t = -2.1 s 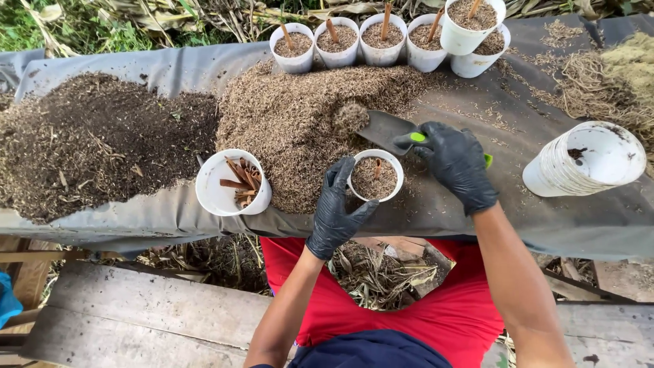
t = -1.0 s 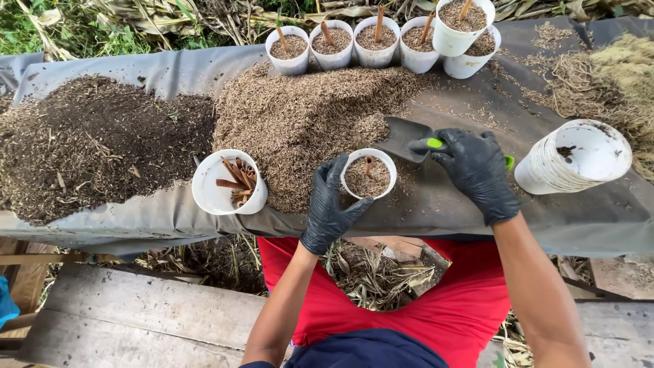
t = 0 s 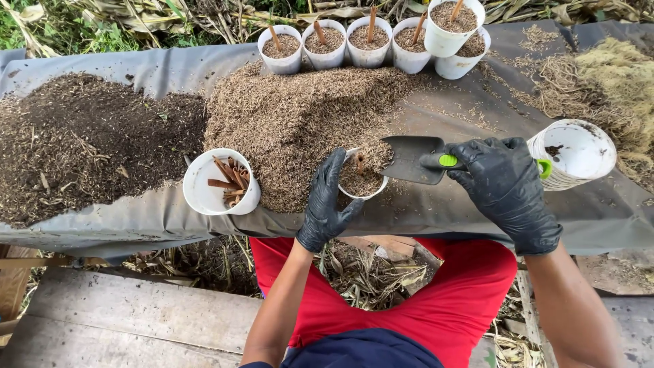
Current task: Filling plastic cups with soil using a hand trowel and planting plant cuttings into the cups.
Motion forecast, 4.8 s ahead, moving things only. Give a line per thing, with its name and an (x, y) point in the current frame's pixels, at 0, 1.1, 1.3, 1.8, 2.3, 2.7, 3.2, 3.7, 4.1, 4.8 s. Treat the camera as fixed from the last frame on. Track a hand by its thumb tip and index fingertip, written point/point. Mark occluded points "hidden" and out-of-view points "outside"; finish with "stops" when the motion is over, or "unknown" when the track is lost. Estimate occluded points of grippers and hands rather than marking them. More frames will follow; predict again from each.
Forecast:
left hand: (362, 196)/(340, 153) (367, 194)/(340, 150) (371, 195)/(339, 149) (371, 196)/(340, 149) (372, 196)/(342, 151) (371, 196)/(342, 152) (367, 196)/(346, 157) (359, 195)/(351, 172) (361, 193)/(353, 162) (361, 186)/(353, 156)
right hand: (447, 164)/(451, 148) (455, 166)/(457, 149) (451, 169)/(456, 151) (460, 162)/(461, 153) (454, 161)/(452, 148) (450, 154)/(438, 143) (440, 147)/(431, 138) (463, 155)/(451, 150) (473, 159)/(453, 150) (436, 156)/(448, 151)

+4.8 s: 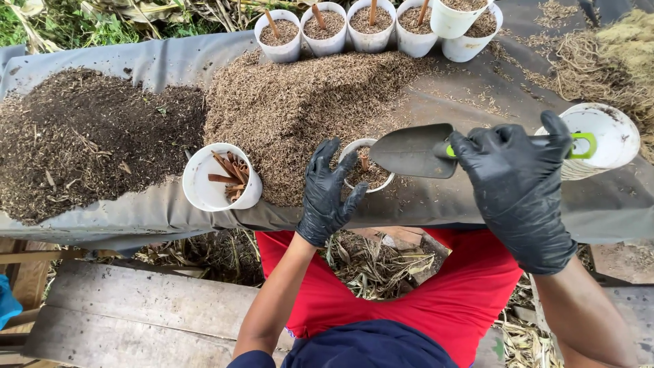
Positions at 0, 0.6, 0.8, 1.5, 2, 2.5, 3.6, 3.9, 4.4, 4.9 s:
hand trowel with green and black handle: (443, 151) (440, 150) (439, 150) (444, 152) (445, 146) (468, 143) (450, 143) (446, 155) (439, 150) (450, 143)
left hand: (363, 179)/(354, 149) (364, 180)/(356, 147) (365, 181)/(358, 149) (360, 183)/(358, 163) (360, 177)/(351, 148) (368, 187)/(348, 142) (372, 192)/(343, 151) (371, 187)/(349, 165) (373, 185)/(355, 142) (367, 180)/(354, 143)
right hand: (441, 147)/(454, 141) (473, 147)/(450, 140) (475, 152)/(450, 141) (475, 147)/(458, 144) (519, 128)/(520, 137) (475, 147)/(481, 128) (458, 153)/(468, 133) (460, 164)/(459, 141) (461, 150)/(451, 143) (469, 141)/(465, 148)

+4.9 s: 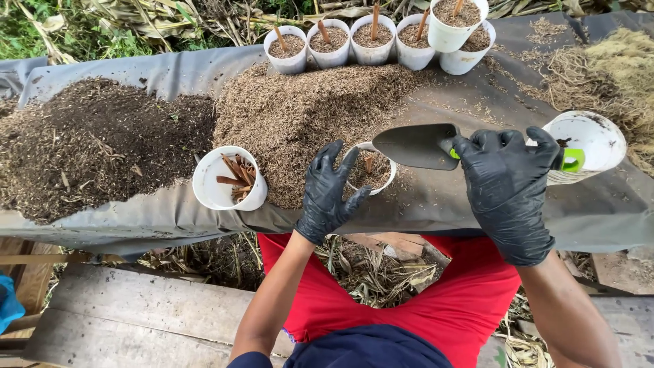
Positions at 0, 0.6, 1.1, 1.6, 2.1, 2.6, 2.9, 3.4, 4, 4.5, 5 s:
hand trowel with green and black handle: (446, 148) (431, 144) (449, 147) (446, 154) (433, 148) (438, 149) stops
left hand: (368, 183)/(356, 148) (372, 187)/(362, 149) (372, 185)/(364, 148) (379, 190)/(370, 165) (366, 191)/(361, 149) (360, 199)/(359, 158) (358, 198)/(357, 169) (360, 206)/(363, 172) (366, 211)/(368, 183) (363, 208)/(364, 179) (364, 202)/(366, 161)
right hand: (464, 147)/(460, 153) (436, 149)/(431, 141) (457, 140)/(460, 143) (454, 164)/(467, 152) (425, 169)/(441, 149) (373, 195)/(381, 165) (374, 199)/(383, 177) (371, 201)/(379, 184) (375, 205)/(379, 189) (385, 203)/(392, 190) (371, 202)/(376, 166)

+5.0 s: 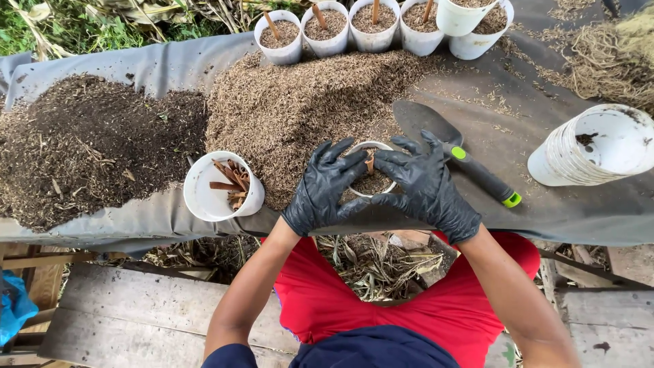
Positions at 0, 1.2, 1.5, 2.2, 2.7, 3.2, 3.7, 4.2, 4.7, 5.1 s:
hand trowel with green and black handle: (449, 146) (450, 135) (466, 78) (419, 94) (412, 105) (416, 104) (424, 108) (435, 114) (440, 121) (449, 125)
white plastic cup with soil and one cutting: (371, 170) (376, 170) (391, 172) stops
left hand: (368, 210)/(370, 164) (388, 199)/(358, 137) (403, 199)/(372, 139) (404, 204)/(370, 147) (405, 206)/(367, 149) stops
right hand: (376, 204)/(381, 165) (446, 150)/(462, 142) (447, 103)/(468, 91) (408, 106)/(413, 92) (393, 112)/(403, 91) (399, 112)/(406, 92) (402, 114)/(414, 91) (413, 124)/(426, 97) (425, 132)/(439, 103) (431, 136)/(448, 106)

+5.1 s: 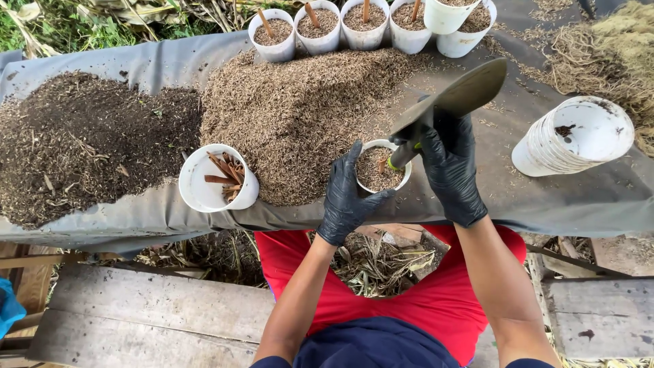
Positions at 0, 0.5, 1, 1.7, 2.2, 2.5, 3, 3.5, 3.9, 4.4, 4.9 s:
hand trowel with green and black handle: (434, 112) (430, 111) (437, 119) (426, 149) (429, 150) (434, 155) (438, 150) (443, 146) (440, 149) (437, 143) (431, 147)
right hand: (418, 124)/(434, 95) (417, 127)/(433, 99) (417, 133)/(436, 106) (418, 153)/(437, 126) (412, 158)/(429, 134) (422, 160)/(440, 136) (426, 157)/(443, 135) (431, 154)/(447, 132) (417, 160)/(436, 134) (420, 153)/(438, 130) (414, 157)/(434, 131)

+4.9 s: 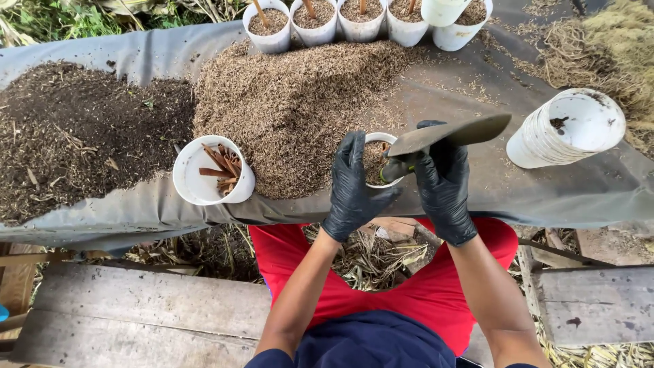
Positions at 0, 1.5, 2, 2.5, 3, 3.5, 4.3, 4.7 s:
hand trowel with green and black handle: (431, 138) (428, 143) (417, 147) (426, 142) (395, 149) (411, 140) (435, 126) (434, 130)
right hand: (415, 148)/(434, 122) (416, 148)/(433, 124) (407, 153)/(425, 128) (409, 148)/(426, 123) (386, 154)/(403, 125) (397, 147)/(414, 120) (420, 134)/(436, 111) (419, 137)/(436, 113)

